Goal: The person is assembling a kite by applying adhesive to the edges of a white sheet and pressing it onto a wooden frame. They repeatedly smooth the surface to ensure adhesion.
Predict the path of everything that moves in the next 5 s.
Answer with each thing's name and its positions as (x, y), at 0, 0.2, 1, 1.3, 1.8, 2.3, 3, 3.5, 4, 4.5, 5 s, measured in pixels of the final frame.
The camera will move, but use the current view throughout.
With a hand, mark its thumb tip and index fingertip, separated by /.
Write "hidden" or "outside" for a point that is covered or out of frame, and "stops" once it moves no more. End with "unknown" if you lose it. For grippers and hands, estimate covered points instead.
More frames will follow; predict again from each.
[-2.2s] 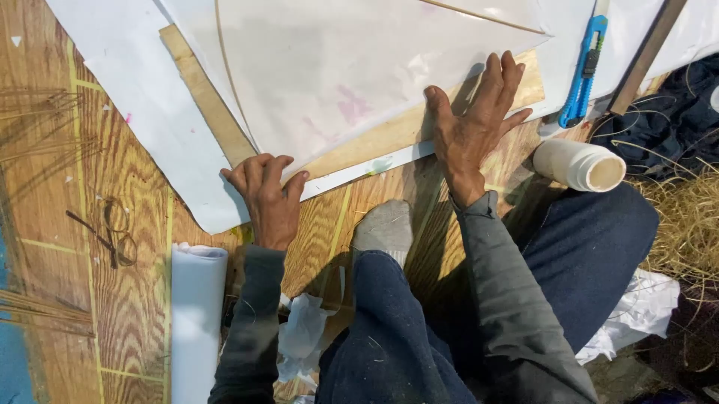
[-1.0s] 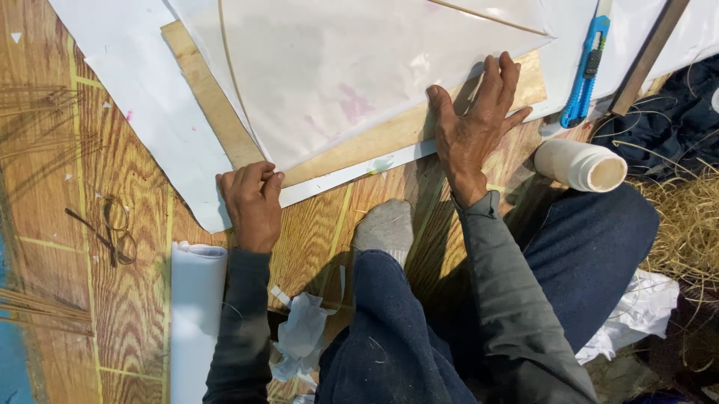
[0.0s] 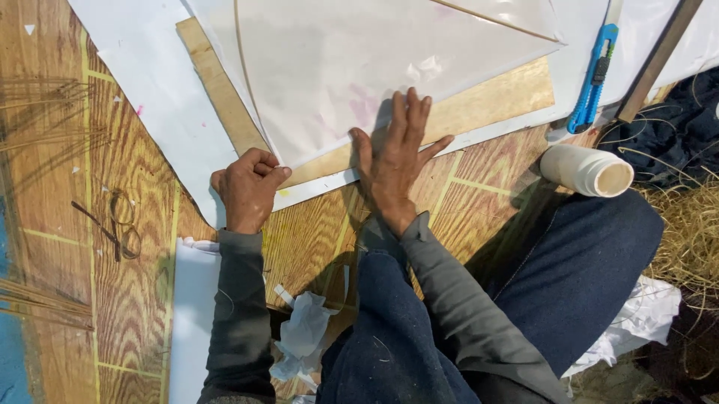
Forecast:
right hand: (352, 125)/(397, 92) (388, 109)/(446, 79) (404, 104)/(447, 74) (319, 142)/(351, 107) (312, 146)/(349, 107) (293, 156)/(329, 113) (339, 127)/(391, 89) (292, 155)/(325, 110) (431, 95)/(513, 61) (307, 146)/(346, 106) (388, 114)/(458, 71)

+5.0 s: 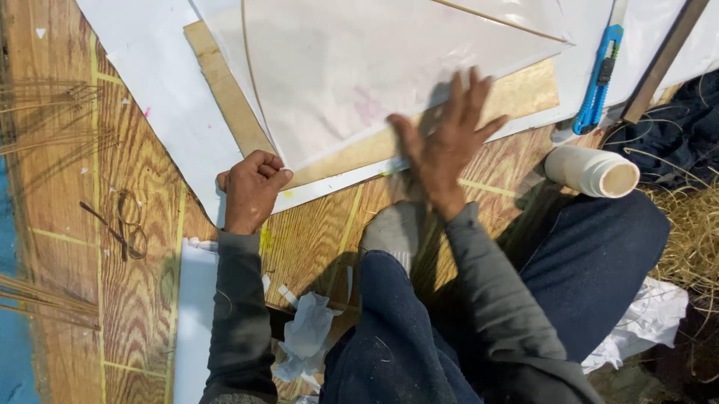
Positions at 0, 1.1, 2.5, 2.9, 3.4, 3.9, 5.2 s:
white kite with bamboo frame: (363, 59) (359, 58) (347, 62) stops
left hand: (290, 175)/(282, 169) (283, 173)/(273, 162) (390, 149)/(387, 145) (394, 149)/(390, 148) (399, 145)/(405, 144) (400, 144)/(406, 142) (406, 153)/(405, 149)
right hand: (392, 115)/(462, 71) (575, 50)/(585, 31) (522, 100)/(524, 92) (517, 96)/(533, 89) (542, 106)/(548, 63) (517, 113)/(520, 85) (522, 119)/(517, 94)

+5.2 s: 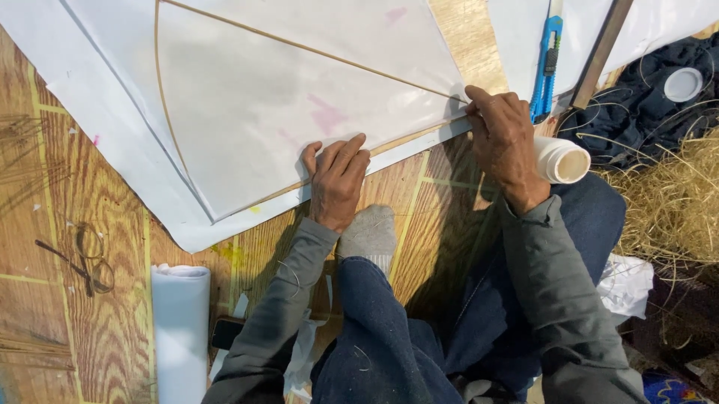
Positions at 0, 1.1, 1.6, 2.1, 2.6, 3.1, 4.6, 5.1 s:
left hand: (368, 158)/(366, 154) (374, 153)/(373, 151) (376, 152)/(372, 155) (374, 152)/(373, 154) (377, 157)/(376, 150) (386, 150)/(378, 150) (443, 117)/(451, 109) (447, 118)/(453, 109)
right hand: (476, 114)/(467, 91) (431, 138)/(418, 124) (480, 125)/(474, 97) (504, 134)/(513, 99) (532, 186)/(558, 176) (532, 187)/(563, 177) (482, 136)/(475, 103) (484, 132)/(472, 108)

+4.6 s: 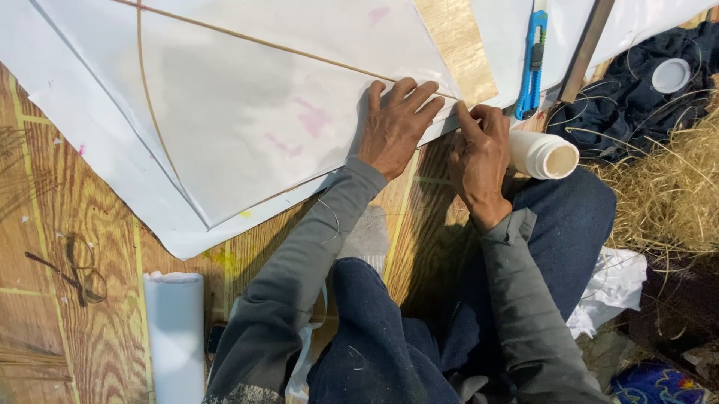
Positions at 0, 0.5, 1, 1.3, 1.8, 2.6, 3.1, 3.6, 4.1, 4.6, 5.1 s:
left hand: (429, 116)/(437, 107) (433, 117)/(439, 107) (403, 117)/(437, 104) (387, 113)/(437, 98) (376, 107)/(438, 89) (389, 101)/(437, 90) (406, 98)/(439, 90) (398, 105)/(438, 89) (399, 100)/(438, 90) (390, 104)/(436, 89) (389, 102)/(438, 91)
right hand: (469, 133)/(461, 100) (471, 129)/(458, 106) (448, 139)/(458, 99) (432, 157)/(433, 116) (401, 165)/(408, 128) (438, 135)/(460, 102) (448, 130)/(463, 101) (384, 176)/(401, 133) (422, 154)/(440, 120) (404, 155)/(421, 120) (442, 129)/(468, 96)

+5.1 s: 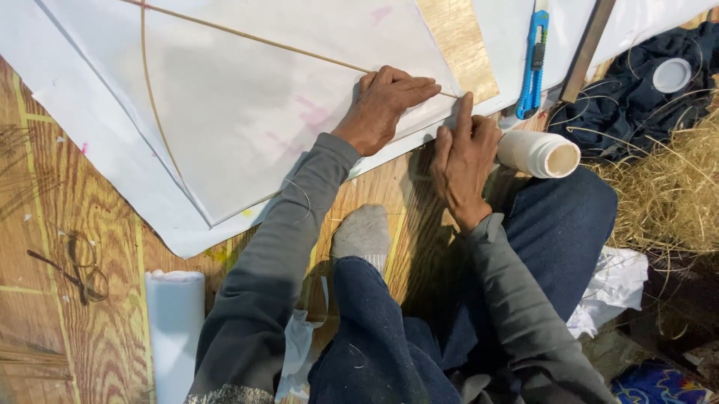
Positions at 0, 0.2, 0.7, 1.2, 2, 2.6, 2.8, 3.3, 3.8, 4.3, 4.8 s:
left hand: (392, 100)/(440, 89) (389, 100)/(439, 89) (394, 98)/(441, 88) (378, 103)/(441, 88) (406, 99)/(440, 89) (371, 90)/(396, 66) (322, 70)/(306, 30) (310, 69)/(285, 27) (316, 68)/(292, 33) (341, 147)/(353, 146) (344, 143)/(350, 142)
right hand: (445, 127)/(471, 94) (439, 139)/(465, 105) (369, 188)/(369, 158) (379, 182)/(384, 148) (446, 129)/(467, 100) (505, 159)/(512, 123) (541, 169)/(571, 169) (510, 186)/(531, 183) (535, 162)/(564, 166) (454, 196)/(469, 173) (396, 176)/(406, 137)

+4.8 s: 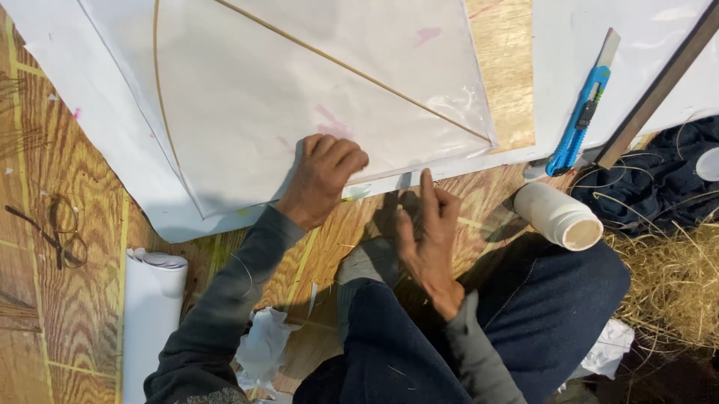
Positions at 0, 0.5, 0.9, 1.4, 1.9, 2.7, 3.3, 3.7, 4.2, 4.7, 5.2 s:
left hand: (361, 165)/(367, 165) (353, 89)/(350, 65) (356, 95)/(353, 57) (358, 105)/(352, 59) (359, 105)/(351, 59) (358, 106)/(352, 59) (357, 105)/(352, 60) (358, 106)/(353, 59) (358, 108)/(352, 60) (344, 88)/(352, 58) (346, 45)/(339, 69)
right hand: (407, 209)/(428, 174) (394, 212)/(409, 174) (390, 206)/(402, 177) (364, 208)/(390, 175) (374, 212)/(391, 171) (410, 194)/(434, 160) (435, 182)/(474, 155) (450, 177)/(494, 150) (382, 205)/(391, 170) (366, 225)/(371, 186) (561, 250)/(593, 240)

